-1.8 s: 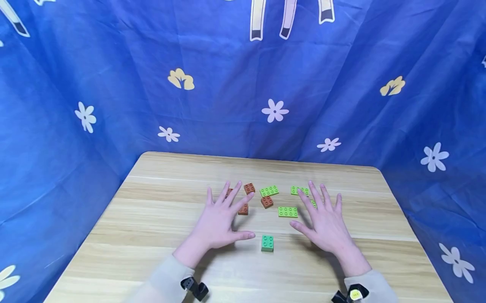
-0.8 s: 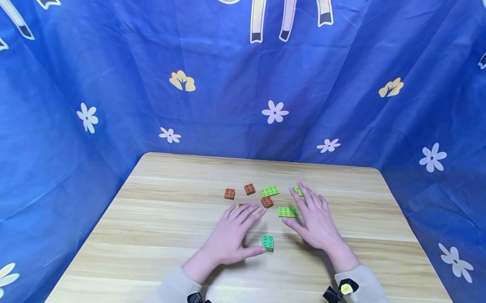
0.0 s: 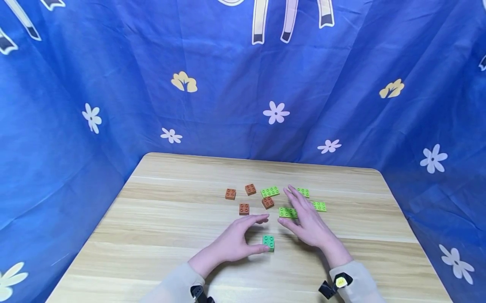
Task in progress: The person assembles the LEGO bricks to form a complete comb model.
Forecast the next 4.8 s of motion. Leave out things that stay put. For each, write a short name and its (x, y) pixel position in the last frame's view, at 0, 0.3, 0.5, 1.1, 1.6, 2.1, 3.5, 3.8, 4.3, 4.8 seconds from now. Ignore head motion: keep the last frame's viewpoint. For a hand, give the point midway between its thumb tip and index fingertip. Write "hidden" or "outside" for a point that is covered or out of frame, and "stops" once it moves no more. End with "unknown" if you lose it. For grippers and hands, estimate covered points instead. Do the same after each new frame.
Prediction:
brown 2x2 brick: (268, 203) (268, 203) (268, 203) (268, 203) (268, 203) (268, 203) (268, 203) (269, 203) (272, 207) (274, 212)
left hand: (257, 232) (259, 236) (260, 239) (259, 243) stops
right hand: (270, 204) (267, 204) (266, 203) (262, 204) (258, 202) (256, 201) (254, 203) (255, 203) (257, 207) (259, 213)

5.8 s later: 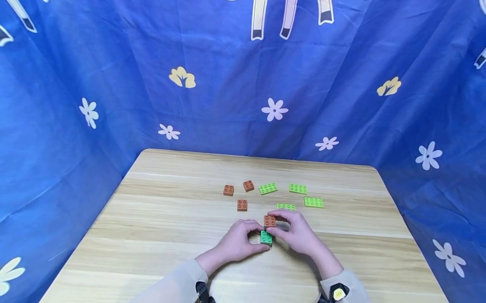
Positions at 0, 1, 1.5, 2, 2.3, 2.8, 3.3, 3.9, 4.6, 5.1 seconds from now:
brown 2x2 brick: (270, 221) (267, 232) stops
right hand: (255, 223) (251, 235) stops

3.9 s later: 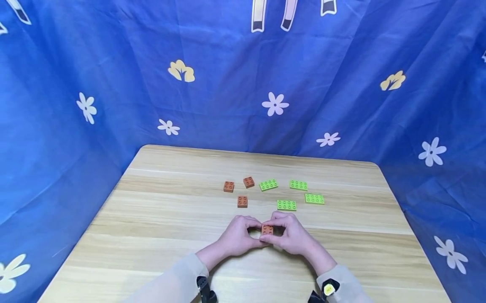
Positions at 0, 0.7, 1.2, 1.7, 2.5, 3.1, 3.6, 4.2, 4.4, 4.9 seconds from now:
right hand: (248, 236) (248, 236) (249, 236) (255, 232) (271, 207) (274, 206) (274, 205) (274, 206) (274, 205) (275, 202)

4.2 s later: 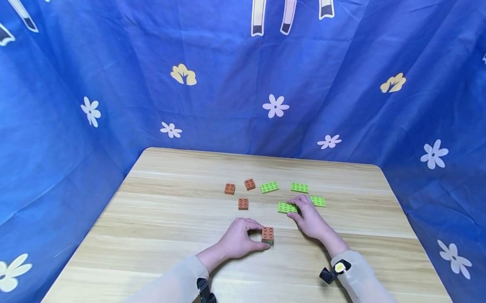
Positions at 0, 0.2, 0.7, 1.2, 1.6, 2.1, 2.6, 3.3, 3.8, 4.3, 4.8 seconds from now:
lime green 2x4 plate: (288, 208) (288, 207) (289, 203) (288, 204) (285, 207) (282, 210) (277, 218) (274, 225) (274, 227) stops
right hand: (275, 208) (275, 207) (275, 204) (275, 204) (272, 208) (269, 212) (263, 219) (261, 226) (260, 229) (260, 232) (260, 233)

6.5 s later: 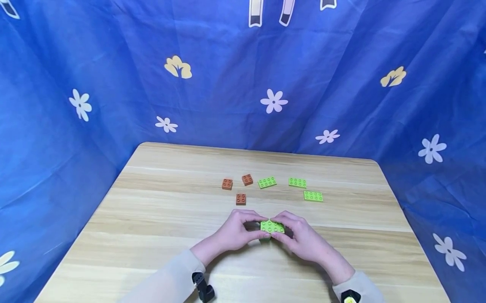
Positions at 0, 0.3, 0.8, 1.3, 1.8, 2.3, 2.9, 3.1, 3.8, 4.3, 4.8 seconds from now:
left hand: (257, 231) (258, 231) (258, 231) (257, 231) (257, 231) (257, 231) (256, 231) (255, 229) (235, 199) stops

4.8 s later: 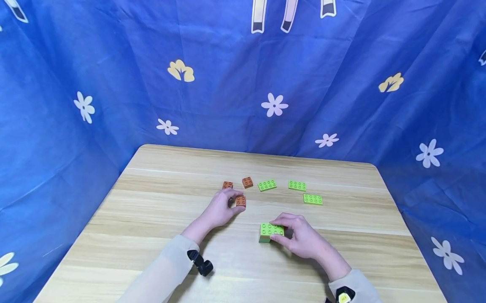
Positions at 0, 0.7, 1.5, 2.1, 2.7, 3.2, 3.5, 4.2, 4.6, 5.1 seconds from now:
brown 2x2 brick: (241, 201) (242, 198) (256, 211) (264, 220) (266, 225) stops
left hand: (232, 201) (233, 199) (247, 212) (257, 223) (260, 231) stops

